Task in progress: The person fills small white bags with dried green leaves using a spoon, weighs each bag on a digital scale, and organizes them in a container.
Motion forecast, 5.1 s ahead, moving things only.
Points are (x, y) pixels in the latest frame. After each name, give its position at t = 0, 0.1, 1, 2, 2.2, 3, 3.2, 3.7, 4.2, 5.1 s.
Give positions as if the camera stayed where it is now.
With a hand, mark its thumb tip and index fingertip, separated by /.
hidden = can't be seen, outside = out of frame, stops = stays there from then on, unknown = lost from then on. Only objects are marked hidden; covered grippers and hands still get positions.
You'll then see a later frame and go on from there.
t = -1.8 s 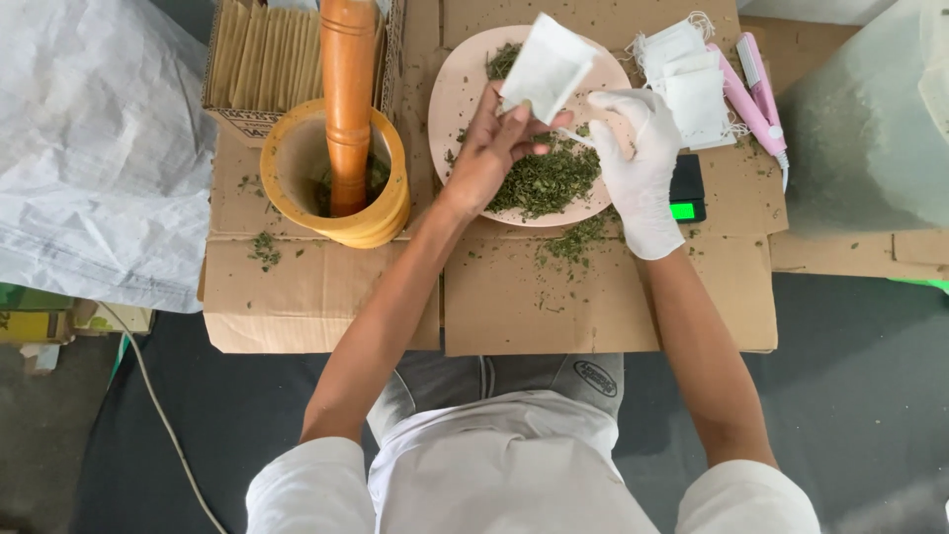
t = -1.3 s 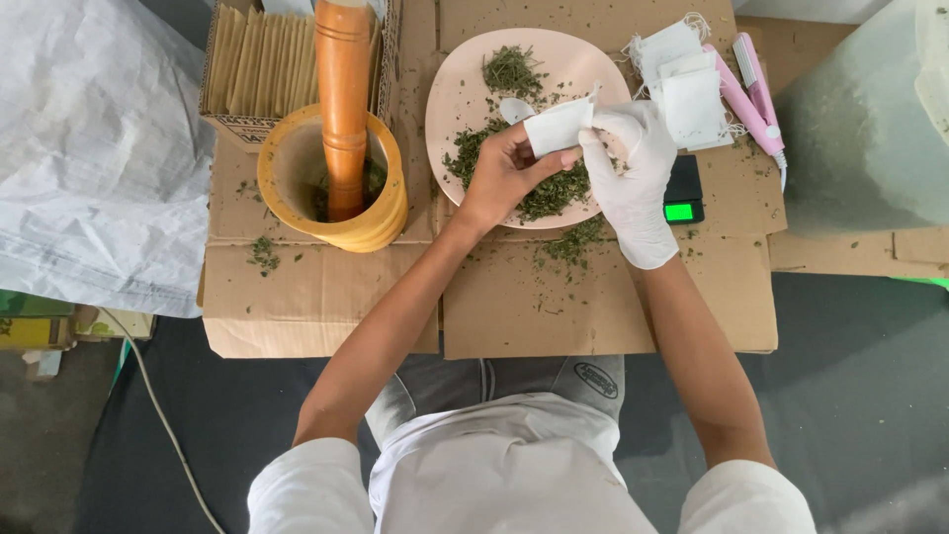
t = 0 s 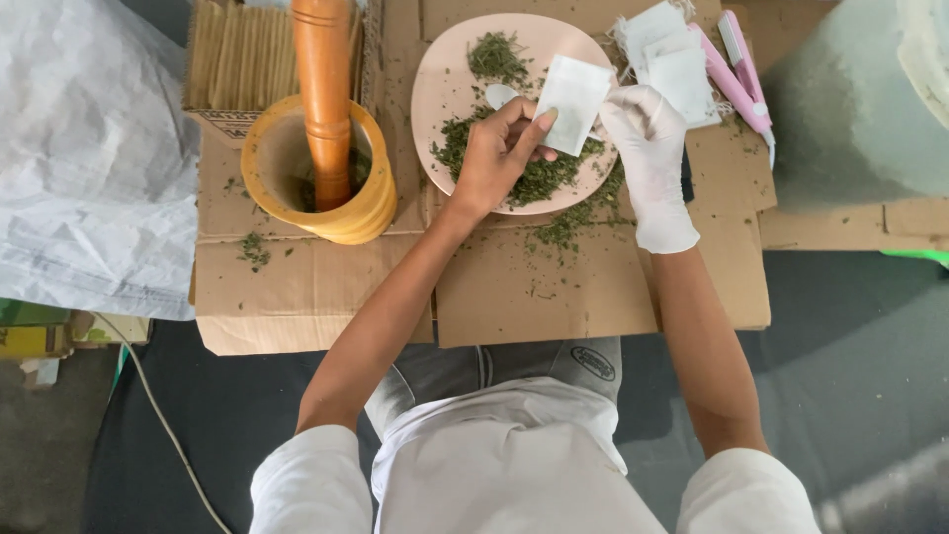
small white tea bag: (572, 104) (588, 113) (689, 156) (687, 156) (687, 156) (687, 156) (687, 156) (687, 156) (687, 156) (582, 92)
left hand: (551, 123)/(548, 136) (560, 124)/(554, 147) (663, 130)/(669, 117) (646, 128)/(655, 135) (648, 129)/(657, 134) (653, 133)/(659, 130) (652, 133)/(658, 130) (653, 137)/(661, 133) (657, 136)/(672, 118) (567, 68)/(563, 67)
right hand: (606, 111)/(606, 105) (618, 115)/(622, 106) (722, 162)/(731, 145) (747, 184)/(732, 168) (747, 186)/(731, 168) (776, 193)/(764, 171) (766, 204)/(740, 190) (763, 167)/(758, 173) (714, 166)/(716, 170) (620, 80)/(617, 74)

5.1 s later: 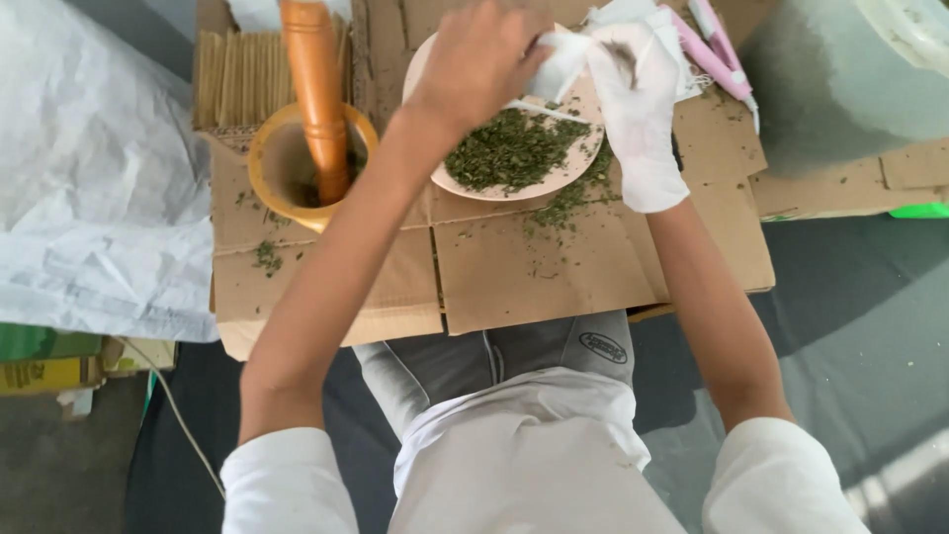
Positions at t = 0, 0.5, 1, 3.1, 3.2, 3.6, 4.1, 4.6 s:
small white tea bag: (559, 65) (407, 12) outside hidden hidden hidden hidden hidden
small white tea bag: (661, 67) (661, 67) (661, 67) (661, 67) (661, 67) (661, 67) (661, 67) (697, 63)

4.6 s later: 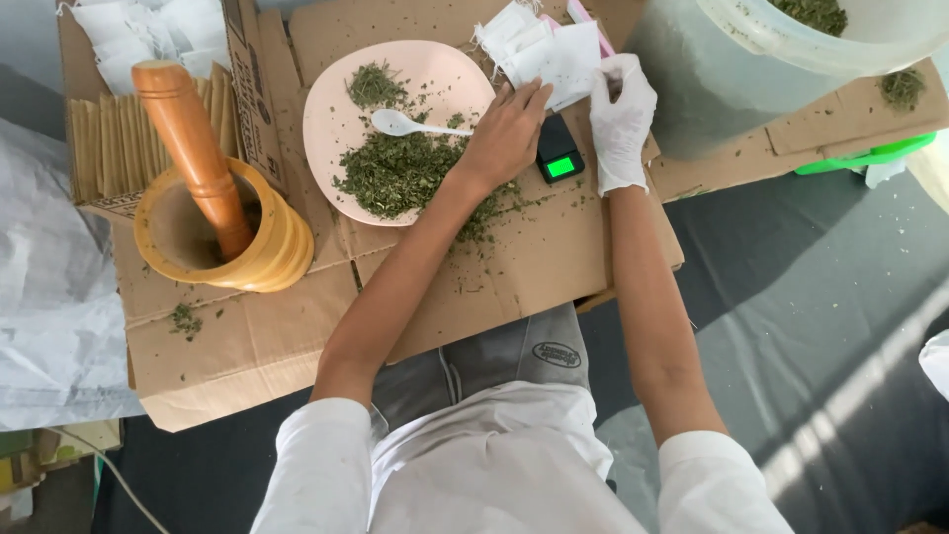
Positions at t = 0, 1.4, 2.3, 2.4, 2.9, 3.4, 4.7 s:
small white tea bag: (571, 62) (550, 83) (398, 75) (405, 77) (403, 107) (388, 92) (395, 99)
left hand: (538, 117)/(550, 87) (543, 75)/(542, 69) (374, 74)/(381, 74) (380, 74)/(387, 71) (419, 101)/(423, 92) (397, 87)/(400, 80) (410, 87)/(414, 83)
right hand: (597, 73)/(597, 74) (578, 83)/(571, 76) (427, 82)/(430, 70) (435, 81)/(441, 70) (422, 97)/(421, 91) (421, 89)/(428, 79) (412, 116)/(423, 100)

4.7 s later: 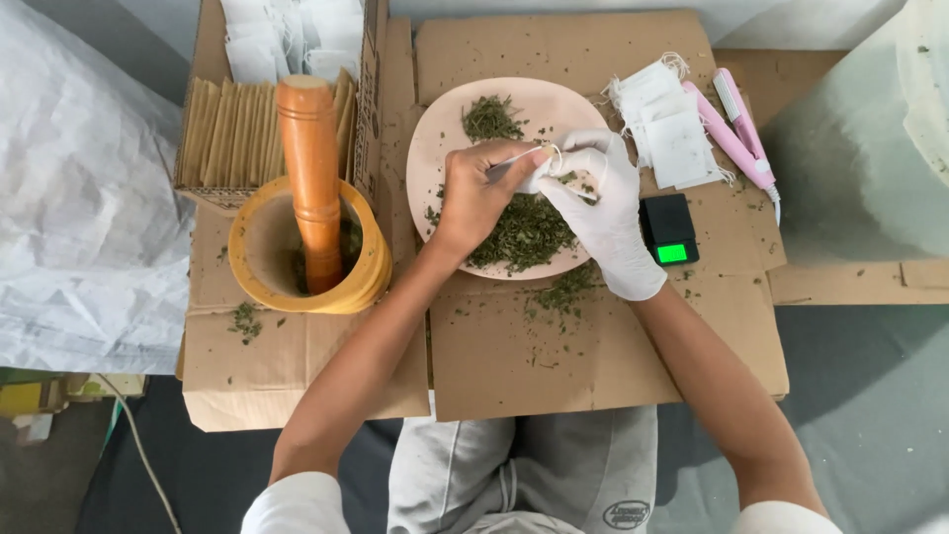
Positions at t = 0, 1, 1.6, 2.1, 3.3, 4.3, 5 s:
small white tea bag: (523, 165) (517, 160) (529, 176) (518, 182) (549, 166) (534, 162) (533, 193)
left hand: (544, 156)/(548, 152) (544, 154)/(545, 148) (518, 156)/(539, 154) (525, 158)/(540, 153) (547, 184)/(552, 164) (501, 150)/(515, 129) (553, 217)/(547, 157)
right hand: (534, 183)/(553, 171) (532, 180)/(543, 167) (553, 168)/(555, 156) (519, 204)/(521, 190) (570, 154)/(536, 161) (555, 169)/(552, 177) (560, 191)/(555, 145)

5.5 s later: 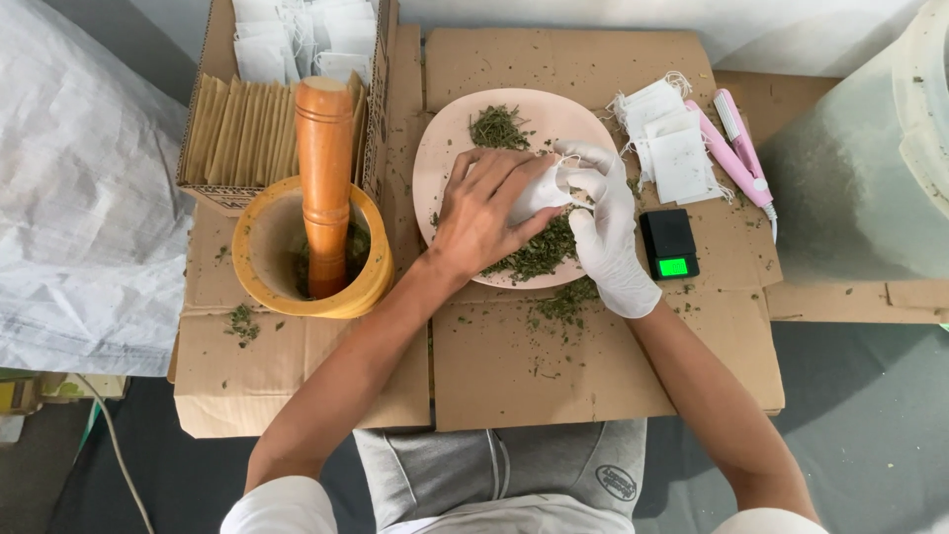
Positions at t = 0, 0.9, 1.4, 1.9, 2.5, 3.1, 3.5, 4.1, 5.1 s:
white plastic spoon: hidden hidden hidden hidden (556, 200) (556, 200) (556, 200) (550, 178) (572, 162)
small white tea bag: (541, 193) (540, 197) (534, 193) (533, 186) (522, 182) (531, 187) (523, 177) (500, 162) (490, 174)
left hand: (555, 213)/(552, 162) (557, 215)/(560, 167) (546, 205)/(553, 171) (545, 198)/(544, 164) (536, 190)/(526, 153) (539, 199)/(538, 165) (528, 189)/(527, 161) (508, 171)/(502, 138) (503, 183)/(493, 165)
right hand: (580, 218)/(560, 180) (560, 216)/(569, 200) (550, 204)/(553, 184) (560, 193)/(564, 181) (577, 169)/(573, 155) (553, 186)/(556, 185) (573, 172)/(566, 167) (556, 181)/(561, 176) (594, 161)/(601, 146)

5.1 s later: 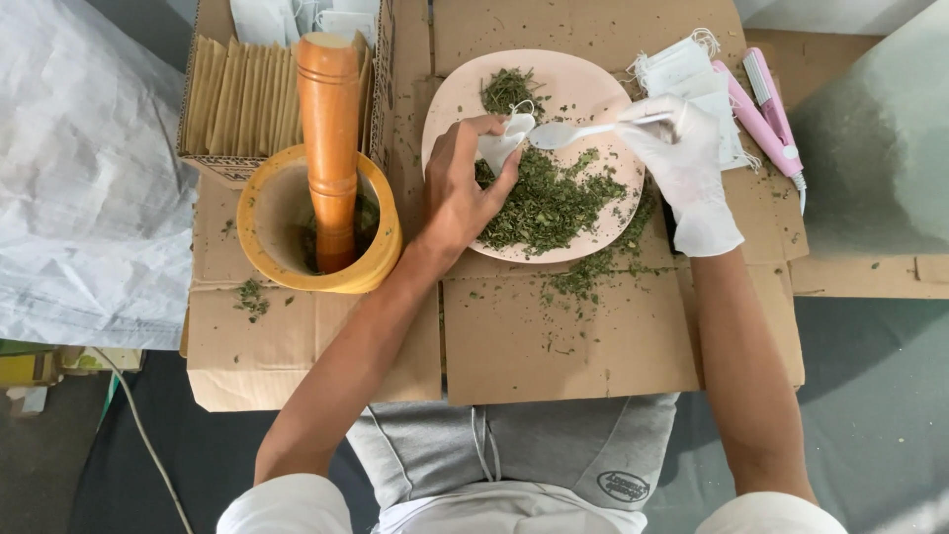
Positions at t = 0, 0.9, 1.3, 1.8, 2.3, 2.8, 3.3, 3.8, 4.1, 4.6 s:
white plastic spoon: (590, 129) (575, 157) (601, 134) (612, 123) (577, 143) (612, 118) (590, 134) (566, 137) (608, 137) (578, 145)
small white tea bag: (504, 142) (501, 145) (507, 143) (519, 152) (519, 155) (507, 143) (480, 115) stops
left hand: (517, 153)/(507, 132) (505, 159)/(500, 126) (513, 159)/(504, 100) (527, 169)/(522, 115) (525, 177)/(524, 122) (520, 161)/(506, 109) (501, 135)/(461, 83) stops
right hand: (613, 128)/(623, 111) (596, 138)/(584, 142) (637, 117)/(628, 119) (662, 112)/(652, 113) (598, 140)/(597, 137) (651, 129)/(642, 121) (621, 120)/(610, 120) (605, 130)/(590, 125) (640, 117)/(628, 115) (604, 129)/(593, 126)

